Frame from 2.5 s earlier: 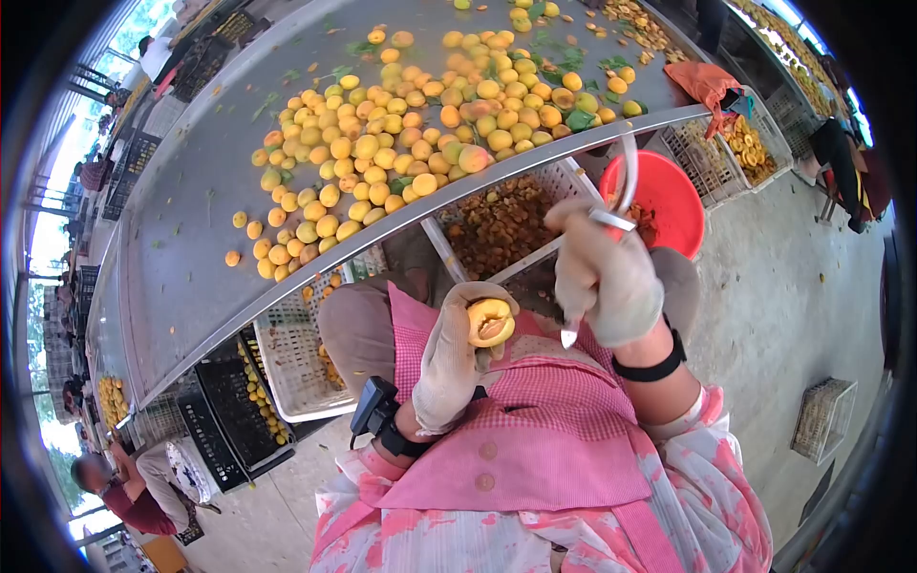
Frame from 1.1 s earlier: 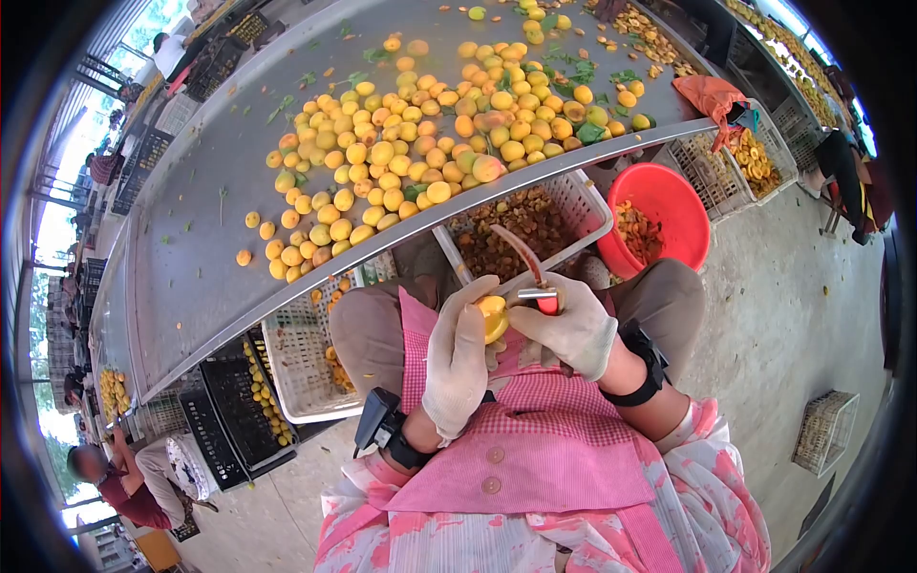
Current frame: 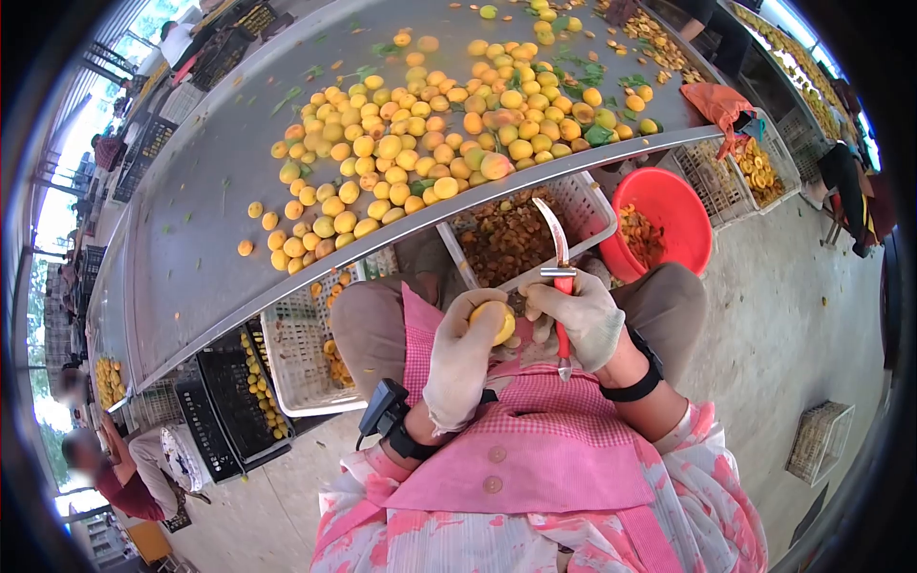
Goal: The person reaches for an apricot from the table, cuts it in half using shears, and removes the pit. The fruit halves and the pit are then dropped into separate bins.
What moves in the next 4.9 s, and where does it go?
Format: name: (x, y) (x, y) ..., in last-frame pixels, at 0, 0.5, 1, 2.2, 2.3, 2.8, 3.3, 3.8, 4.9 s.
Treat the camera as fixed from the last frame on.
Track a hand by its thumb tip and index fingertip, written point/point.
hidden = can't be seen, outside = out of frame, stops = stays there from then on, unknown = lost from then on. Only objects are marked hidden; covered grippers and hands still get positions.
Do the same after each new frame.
red-handled curved pitting knife: (562, 275) (537, 292) (578, 260) (596, 242) (592, 235) (549, 268) (540, 294) (545, 307) (555, 312)
yellow apricot half: (496, 322) (493, 333) (389, 280) hidden hidden hidden hidden hidden hidden
yellow apricot: (400, 193) (400, 193) (400, 193) (402, 145) (419, 154) (499, 260) (504, 274) (514, 284) (530, 289)
left hand: (489, 304)/(504, 298) (524, 333)/(516, 317) (410, 269)/(390, 251) (414, 148)/(400, 129) (429, 157)/(411, 135) (514, 284)/(507, 230) (502, 285)/(509, 249) (524, 307)/(513, 258) (542, 302)/(529, 264)
right hand: (533, 288)/(525, 292) (516, 307)/(512, 305) (560, 267)/(547, 257) (601, 234)/(573, 248) (595, 229)/(564, 241) (553, 274)/(530, 242) (537, 306)/(532, 261) (532, 326)/(542, 264) (532, 319)/(551, 248)

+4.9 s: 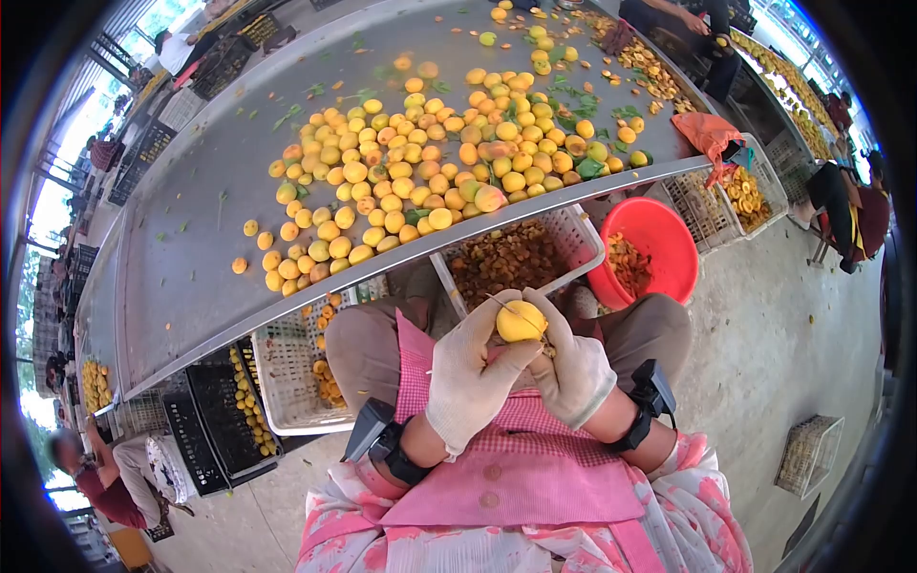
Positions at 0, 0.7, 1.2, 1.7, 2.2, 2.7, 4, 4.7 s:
red-handled curved pitting knife: (545, 345) (537, 340) (534, 338) (540, 345) (537, 347) (539, 344) hidden (519, 392)
yellow apricot: (520, 322) (513, 320) (499, 318) (510, 325) (506, 329) (509, 325) (508, 367) (496, 378)
left hand: (533, 338)/(521, 300) (522, 337)/(520, 297) (505, 336)/(502, 292) (514, 343)/(518, 303) (509, 346)/(494, 301) (522, 348)/(504, 303) (530, 379)/(507, 349) (504, 395)/(501, 360)
right hand: (522, 352)/(542, 285) (513, 352)/(531, 284) (514, 353)/(521, 287) (516, 359)/(527, 296) (513, 358)/(521, 296) (509, 356)/(519, 291) (504, 398)/(488, 345) (498, 409)/(476, 364)

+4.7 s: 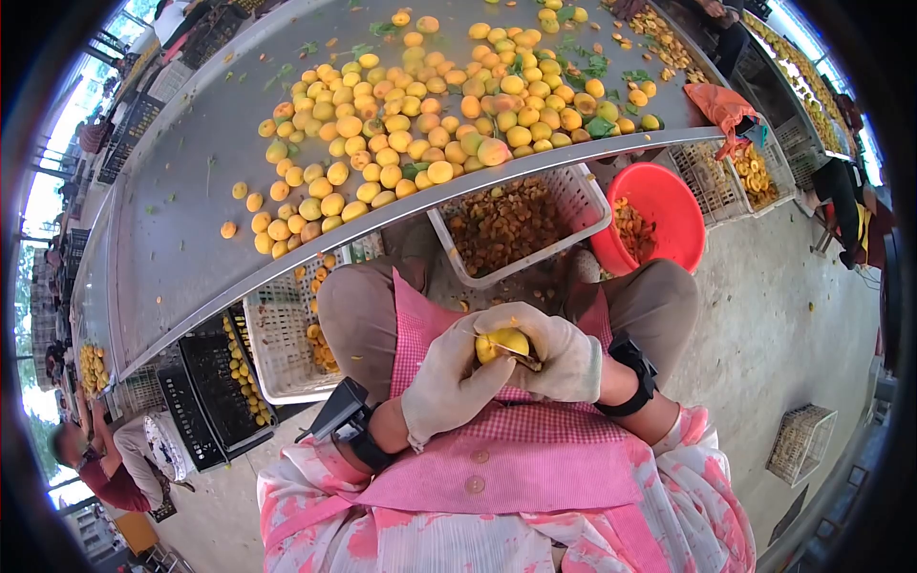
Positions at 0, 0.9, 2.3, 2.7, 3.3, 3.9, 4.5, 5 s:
red-handled curved pitting knife: (527, 361) (513, 358) (528, 315) (512, 323) (532, 322) (535, 294) (533, 295) (520, 302)
yellow apricot: (503, 345) (498, 344) (476, 318) (489, 323) (271, 342) (492, 322) (496, 319) (477, 309)
left hand: (510, 363)/(507, 324) (505, 362)/(501, 336) (494, 340)/(501, 312) (499, 330)/(506, 316) (278, 334)/(272, 320) (510, 352)/(492, 278) (497, 344)/(491, 290) (461, 324)/(485, 286)
right hand: (503, 379)/(480, 328) (507, 366)/(472, 309) (511, 340)/(490, 273) (499, 350)/(476, 283) (517, 330)/(500, 335) (504, 303)/(497, 275) (514, 313)/(496, 274) (497, 325)/(483, 286)

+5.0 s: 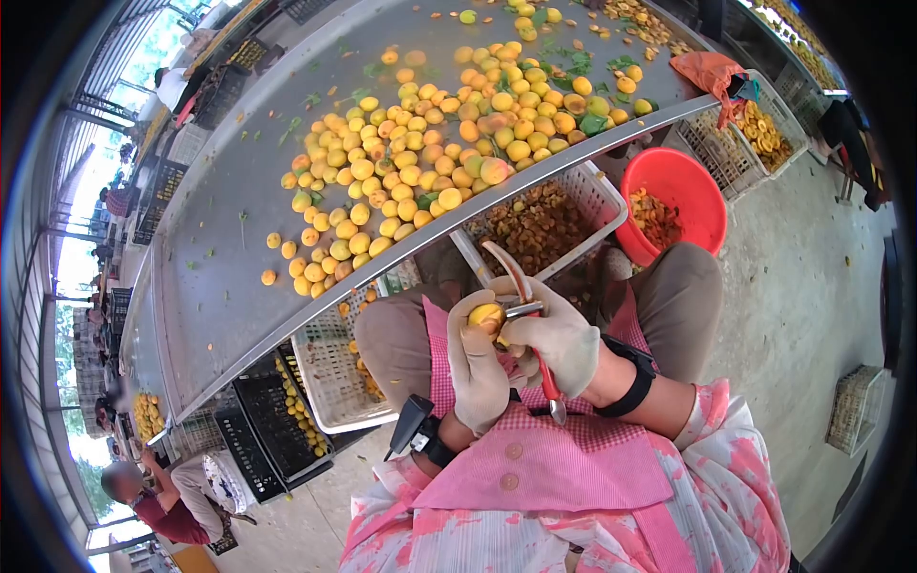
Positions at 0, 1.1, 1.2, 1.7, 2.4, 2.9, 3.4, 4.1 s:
red-handled curved pitting knife: (527, 308) (553, 336) (552, 339) (679, 242) (665, 279) (647, 250) (649, 232) (637, 296)
yellow apricot: (486, 319) (311, 368) (331, 350) (505, 304) (532, 313) (540, 321) (548, 329) (550, 359)
left hand: (467, 334)/(491, 297) (329, 357)/(314, 355) (346, 344)/(332, 337) (541, 311)/(526, 289) (571, 314)/(551, 295) (577, 334)/(567, 293) (576, 337)/(549, 297) (571, 373)/(565, 323)
right hand: (506, 332)/(493, 298) (538, 342)/(517, 360) (539, 349)/(527, 378) (636, 208)/(603, 199) (604, 242)/(580, 216) (587, 232)/(554, 228) (613, 206)/(577, 211) (575, 277)/(571, 316)

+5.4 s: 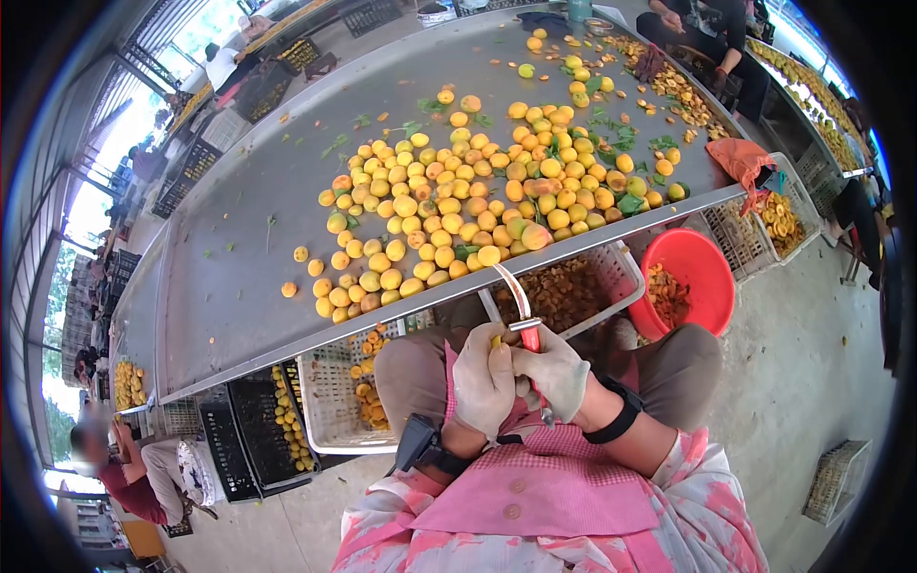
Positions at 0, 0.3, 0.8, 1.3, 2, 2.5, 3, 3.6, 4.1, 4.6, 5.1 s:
red-handled curved pitting knife: (527, 325) (548, 296) (545, 228) (550, 244) (567, 336) (566, 354) (563, 349) (566, 356) (567, 371) (575, 346) (562, 352)
yellow apricot: (497, 342) (417, 343) hidden hidden hidden hidden hidden hidden hidden hidden hidden
red and green apricot: (536, 236) (536, 236) (531, 236) (515, 258) (517, 352) (522, 371) (527, 382) (511, 373) (524, 370) (528, 380) (534, 389)
left hand: (500, 343)/(501, 333) (424, 344)/(419, 329) (367, 343)/(348, 331) (464, 314)/(462, 296) (539, 380)/(523, 326) (546, 402)/(533, 347) (550, 410)/(534, 358) (531, 400)/(517, 351) (526, 394)/(515, 337) (536, 406)/(523, 352) (546, 413)/(543, 370)
right hand: (510, 351)/(508, 345) (527, 313)/(529, 319) (533, 238)/(548, 217) (518, 273)/(526, 237) (574, 341)/(545, 321) (548, 366)/(544, 335) (554, 382)/(540, 348) (557, 392)/(540, 346) (551, 393)/(548, 350) (560, 378)/(546, 353) (564, 397)/(540, 381)

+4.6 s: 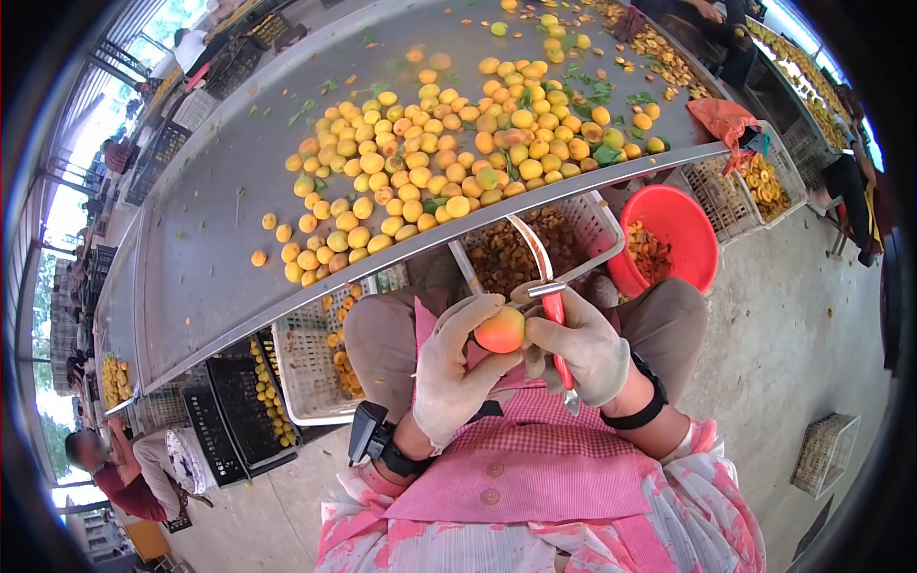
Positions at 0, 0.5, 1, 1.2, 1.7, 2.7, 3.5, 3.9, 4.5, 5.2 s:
red-handled curved pitting knife: (549, 291) (535, 297) (549, 312) (541, 325) (549, 335) (539, 313) (532, 336) stops
red and green apricot: (500, 329) (507, 339) (484, 316) (497, 319) (503, 330) (505, 316) (483, 304) (490, 307) (508, 317) (502, 321)
left hand: (510, 358)/(491, 298) (520, 365)/(514, 316) (470, 342)/(483, 283) (487, 345)/(497, 287) (520, 364)/(500, 299) (503, 340)/(502, 287) (458, 319)/(493, 280) (477, 323)/(499, 285) (512, 342)/(516, 299) (523, 345)/(500, 291)
right hand: (533, 324)/(518, 299) (540, 346)/(512, 330) (545, 325)/(523, 293) (538, 340)/(526, 290) (535, 351)/(536, 288) (545, 320)/(514, 293) (524, 354)/(527, 293) (525, 356)/(532, 287) (528, 358)/(543, 282) (514, 360)/(522, 286)

